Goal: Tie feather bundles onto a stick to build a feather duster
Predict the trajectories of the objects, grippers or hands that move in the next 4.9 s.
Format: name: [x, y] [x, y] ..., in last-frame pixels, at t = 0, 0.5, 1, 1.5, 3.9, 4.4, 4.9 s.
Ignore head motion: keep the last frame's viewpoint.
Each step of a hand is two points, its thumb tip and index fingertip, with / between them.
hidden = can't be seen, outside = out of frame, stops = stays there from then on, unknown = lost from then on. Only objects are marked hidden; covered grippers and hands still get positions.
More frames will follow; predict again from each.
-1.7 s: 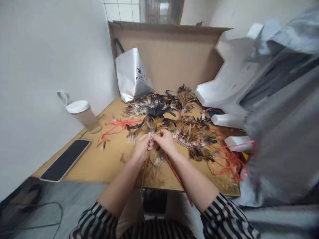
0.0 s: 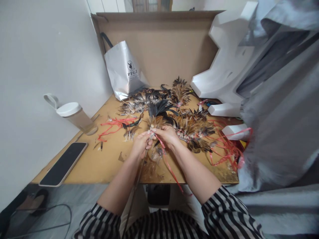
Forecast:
feather duster on a stick: [156, 123] [156, 124] [153, 122] [150, 122] [127, 125] [142, 131] [146, 130]
red plastic string: [168, 167] [169, 168] [168, 166] [170, 166] [181, 170] [172, 183] [168, 178]
left hand: [153, 132]/[153, 134] [152, 130]/[154, 134] [153, 132]/[153, 136] [150, 132]/[149, 136] [126, 142]/[125, 142] [141, 146]/[140, 146] [146, 141]/[146, 145]
right hand: [151, 129]/[154, 133] [151, 130]/[156, 133] [154, 127]/[155, 130] [151, 133]/[153, 135] [227, 219]/[222, 213] unknown

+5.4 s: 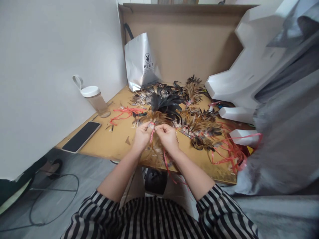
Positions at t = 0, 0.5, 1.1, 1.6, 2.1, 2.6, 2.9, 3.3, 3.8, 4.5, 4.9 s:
red plastic string: [165, 159] [165, 158] [167, 157] [169, 158] [171, 151] [171, 155] [171, 154] stops
small brown feather bundle: hidden hidden hidden hidden hidden [189, 122] [186, 117] [165, 113] [158, 114] [163, 116] [165, 116]
left hand: [155, 126]/[156, 126] [155, 130]/[155, 119] [158, 126]/[160, 124] [161, 126]/[160, 127] [155, 121]/[155, 119] [156, 123]/[155, 120] [156, 122]/[156, 121] [159, 123]/[160, 122] stops
right hand: [156, 128]/[155, 131] [155, 125]/[154, 127] [158, 126]/[157, 127] [158, 125]/[159, 127] [171, 127]/[171, 132] [192, 129]/[191, 131] [193, 121]/[191, 121] [169, 116]/[167, 116] [160, 119]/[160, 117] [158, 121]/[162, 125] [163, 119]/[167, 123]

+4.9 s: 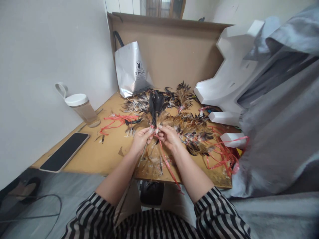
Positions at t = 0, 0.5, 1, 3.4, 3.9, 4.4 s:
feather duster on a stick: [154, 121] [155, 121] [154, 119] [158, 175] [133, 125] [140, 134]
red plastic string: [166, 163] [166, 163] [167, 163] hidden hidden [164, 188]
left hand: [154, 131]/[155, 129] [155, 130]/[156, 131] [154, 130]/[154, 131] [135, 182]/[142, 173] [119, 143]/[120, 143] [126, 157]/[127, 155]

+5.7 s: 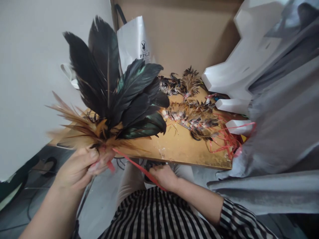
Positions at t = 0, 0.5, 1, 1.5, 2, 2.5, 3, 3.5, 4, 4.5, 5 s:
feather duster on a stick: [107, 119] [120, 118] [145, 118] [160, 113] [159, 108] [166, 107] [168, 102] [165, 101] [160, 97] [153, 97] [153, 98]
red plastic string: [145, 171] [149, 162] [159, 155] [171, 148] [164, 153] [168, 152] [174, 147] [175, 144] [180, 140] [174, 146] [175, 147]
left hand: [101, 152]/[101, 159] [115, 145]/[111, 156] [134, 138]/[131, 147] [154, 130]/[152, 131] [156, 122]/[153, 121] [159, 123]/[161, 112] [165, 114]/[166, 114] [164, 113]/[163, 113] [159, 110]/[159, 111] [151, 111]/[153, 108] [151, 111]/[153, 107]

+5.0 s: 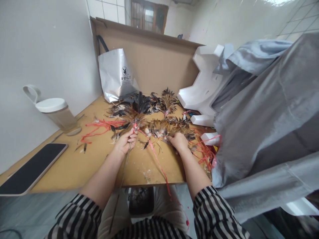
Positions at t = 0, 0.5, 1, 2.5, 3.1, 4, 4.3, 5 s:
feather duster on a stick: [136, 118] [136, 118] [135, 119] [144, 121] [144, 120] [145, 122] stops
small brown feather bundle: [170, 130] [171, 130] [171, 124] [144, 127] stops
left hand: [134, 131]/[135, 128] [134, 131]/[136, 128] [134, 131]/[135, 129] [144, 133]/[144, 135] [143, 132]/[144, 134] [142, 131]/[144, 136] [144, 133]/[146, 134] [145, 133]/[146, 137]
right hand: [169, 137]/[171, 140] [170, 137]/[171, 139] [174, 126]/[177, 128] [142, 133]/[145, 134] [144, 132]/[145, 133] unknown

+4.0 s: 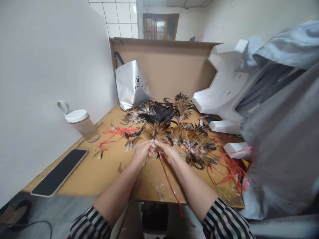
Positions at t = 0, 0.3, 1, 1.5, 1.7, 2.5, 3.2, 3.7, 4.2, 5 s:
feather duster on a stick: [157, 130] [159, 130] [158, 130] [155, 130] [155, 129] [154, 129] [153, 128] [153, 129] [159, 131] [152, 144]
red plastic string: [168, 179] [169, 179] [170, 180] [169, 180] [168, 179] [165, 179] [164, 180] [163, 181] [167, 180] [182, 198]
left hand: [154, 141]/[156, 145] [156, 142]/[159, 144] [157, 143]/[158, 147] [155, 141]/[156, 146] [155, 142]/[155, 145] [155, 141]/[155, 145] [154, 139]/[153, 144] [154, 140]/[153, 145] [153, 142]/[155, 135] [134, 158]/[142, 148]

